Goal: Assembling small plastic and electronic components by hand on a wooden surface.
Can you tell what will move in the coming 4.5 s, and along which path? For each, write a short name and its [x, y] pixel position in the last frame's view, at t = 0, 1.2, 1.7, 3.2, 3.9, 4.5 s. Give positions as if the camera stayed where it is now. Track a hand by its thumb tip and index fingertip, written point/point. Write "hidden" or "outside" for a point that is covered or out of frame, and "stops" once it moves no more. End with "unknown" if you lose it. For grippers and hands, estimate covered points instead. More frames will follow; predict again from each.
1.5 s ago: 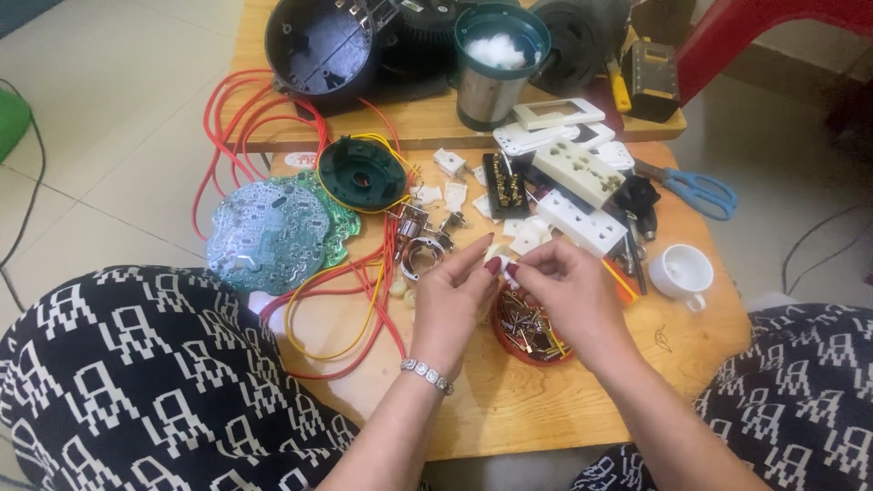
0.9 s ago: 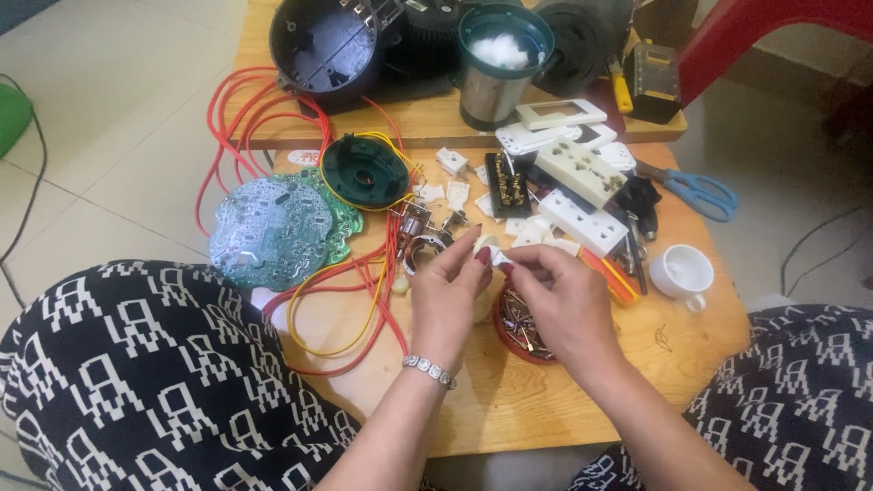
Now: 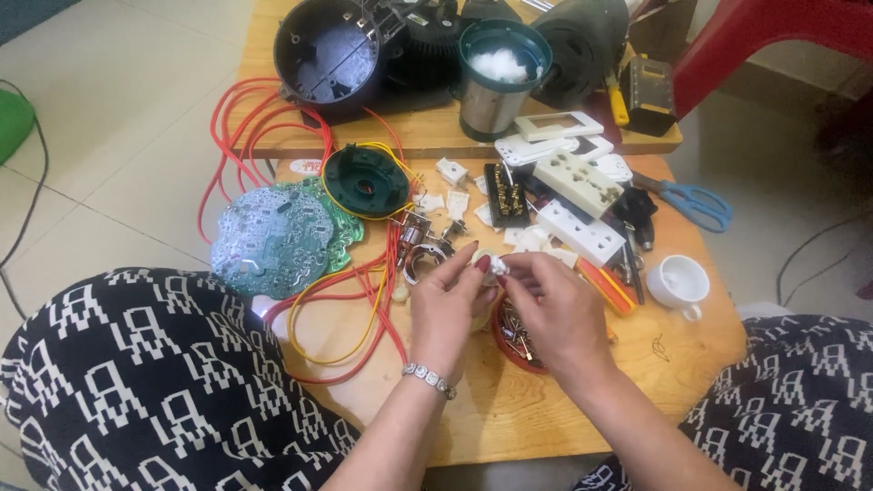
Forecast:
small round white plastic component: [490, 265] [494, 253] [491, 255] [510, 274] [505, 304] [499, 302]
left hand: [488, 266]/[478, 246] [486, 261]/[482, 236] [479, 253]/[476, 239] [499, 269]/[501, 256] [495, 310]/[491, 285] [491, 314]/[485, 281]
right hand: [509, 284]/[505, 261] [525, 270]/[528, 251] [511, 276]/[516, 257] [530, 280]/[520, 259] [523, 307]/[507, 291] [521, 298]/[504, 281]

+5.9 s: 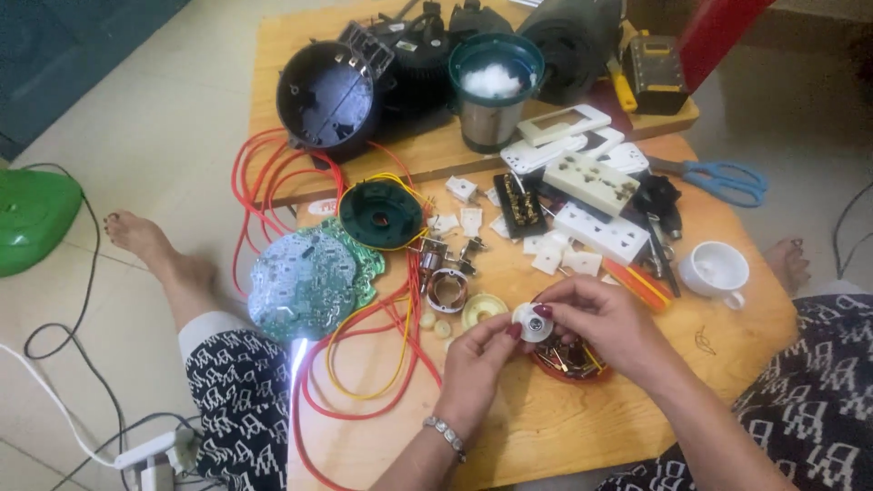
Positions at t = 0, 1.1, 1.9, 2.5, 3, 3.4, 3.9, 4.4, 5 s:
small round white plastic component: [532, 322] [526, 328] [515, 322] [507, 321] [510, 325] [501, 327] [505, 325] [500, 322] [506, 330]
left hand: [516, 335]/[521, 318] [514, 339]/[514, 329] [508, 339]/[510, 319] [499, 324]/[496, 313] [504, 332]/[497, 303] [503, 330]/[490, 309] [515, 337]/[497, 308] [516, 333]/[491, 299] [515, 334]/[500, 307]
right hand: [553, 313]/[540, 304] [551, 338]/[551, 330] [540, 339]/[536, 333] [532, 329]/[528, 318] [532, 329]/[520, 308] [528, 330]/[519, 315] stops

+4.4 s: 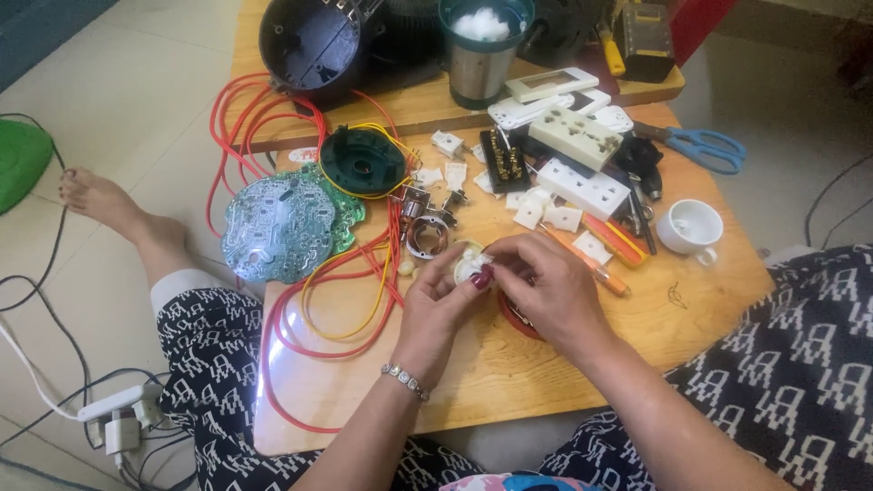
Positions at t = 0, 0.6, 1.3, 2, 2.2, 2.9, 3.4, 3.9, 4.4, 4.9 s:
left hand: [487, 278]/[465, 248] [486, 279]/[474, 256] [477, 273]/[466, 253] [481, 273]/[467, 253] [482, 278]/[469, 254] [483, 280]/[475, 253] [484, 282]/[471, 258] [495, 285]/[480, 258] [482, 275]/[471, 252] [482, 276]/[467, 252]
right hand: [496, 270]/[491, 254] [497, 270]/[487, 259] [498, 276]/[490, 261] [503, 286]/[496, 275] [505, 279]/[497, 269] [505, 286]/[494, 273] [503, 285]/[490, 271] stops

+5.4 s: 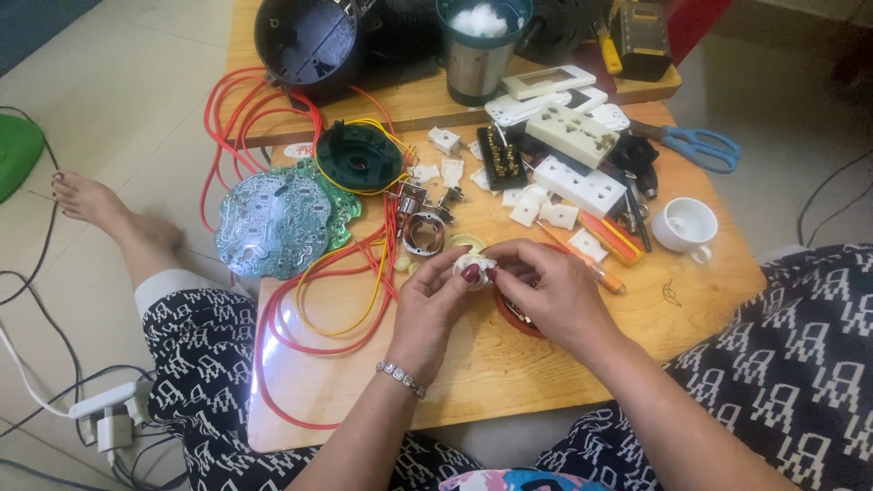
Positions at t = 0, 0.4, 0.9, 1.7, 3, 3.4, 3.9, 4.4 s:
left hand: [476, 270]/[467, 248] [491, 284]/[476, 256] [488, 280]/[480, 256] [484, 279]/[468, 245] [478, 274]/[471, 259] [490, 280]/[479, 256] [479, 278]/[473, 253] [490, 286]/[483, 255]

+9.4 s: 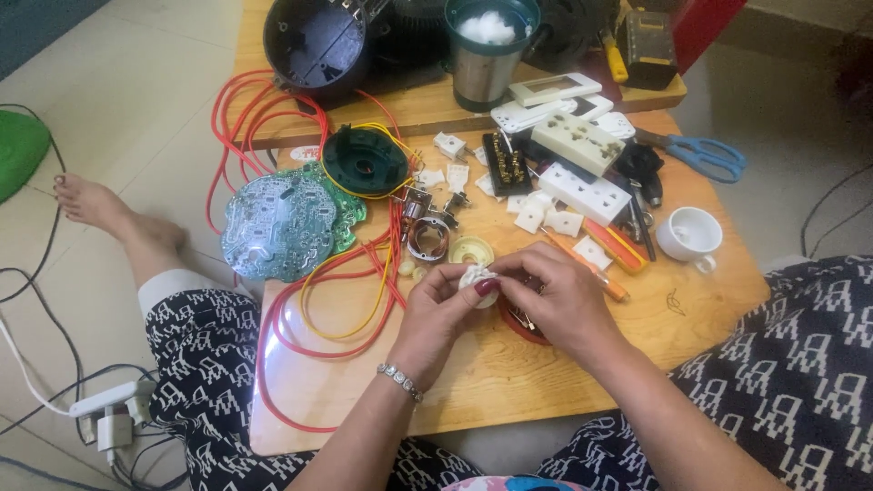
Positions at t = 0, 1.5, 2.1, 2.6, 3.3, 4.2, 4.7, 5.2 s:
right hand: [504, 285]/[494, 268] [501, 284]/[500, 274] [504, 283]/[499, 271] [503, 282]/[499, 270] [508, 281]/[508, 256] [511, 279]/[501, 267] [503, 284]/[500, 274] [504, 286]/[495, 271]

